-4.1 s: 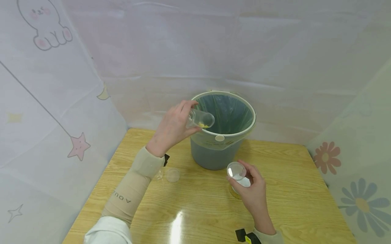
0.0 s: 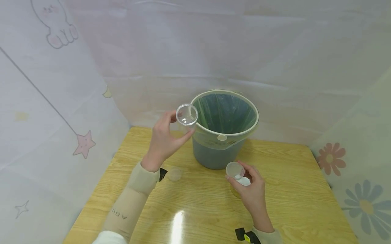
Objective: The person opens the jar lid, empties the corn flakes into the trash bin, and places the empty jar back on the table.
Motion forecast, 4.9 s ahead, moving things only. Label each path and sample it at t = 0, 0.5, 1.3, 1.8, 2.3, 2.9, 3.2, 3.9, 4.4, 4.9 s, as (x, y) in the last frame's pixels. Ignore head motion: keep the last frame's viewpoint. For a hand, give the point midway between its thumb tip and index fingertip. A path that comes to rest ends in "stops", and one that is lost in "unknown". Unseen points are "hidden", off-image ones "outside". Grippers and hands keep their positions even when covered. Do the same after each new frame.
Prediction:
small clear plastic jar: (186, 119) (179, 138) (185, 167) (189, 172) (191, 173) (191, 173) (192, 173) (191, 172) (191, 169) (191, 169)
translucent plastic lid: (235, 171) (231, 173) (222, 176) (213, 179) (209, 181) stops
left hand: (191, 123) (186, 142) (192, 170) (195, 175) (195, 178) (194, 177) (194, 178) (194, 178) (195, 170) (195, 163)
right hand: (236, 171) (232, 173) (223, 177) (214, 180) (211, 181) (209, 182) (210, 181) (210, 182) (214, 177) (224, 167)

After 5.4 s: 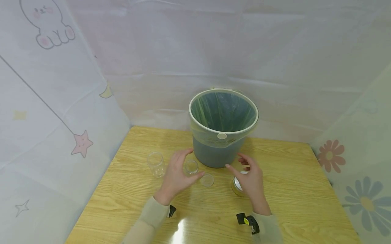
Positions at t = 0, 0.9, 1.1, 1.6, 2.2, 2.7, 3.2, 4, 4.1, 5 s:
wide jar with yellow contents: (238, 188) (241, 186) (242, 186) (242, 185) (241, 176) (231, 173) (215, 175) (212, 176) (212, 176) (211, 180)
silver metal lid: (242, 180) (243, 179) (244, 180) (244, 178) (243, 169) (233, 166) (218, 168) (214, 169) (214, 170) (212, 174)
left hand: (203, 162) (221, 181) (221, 181) (221, 181) (220, 179) (222, 177) (219, 175) (217, 173) (217, 173) (219, 179)
right hand: (237, 161) (245, 176) (246, 179) (246, 179) (244, 169) (232, 166) (217, 168) (213, 169) (212, 170) (211, 175)

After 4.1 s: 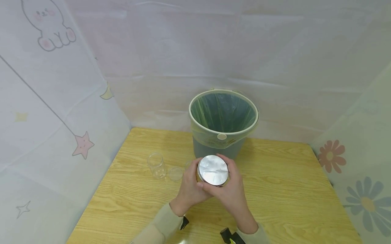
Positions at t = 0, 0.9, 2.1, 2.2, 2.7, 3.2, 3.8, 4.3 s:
right hand: (212, 170) (211, 176) (216, 174) (215, 174) (217, 176) (217, 173) (220, 172) (223, 173)

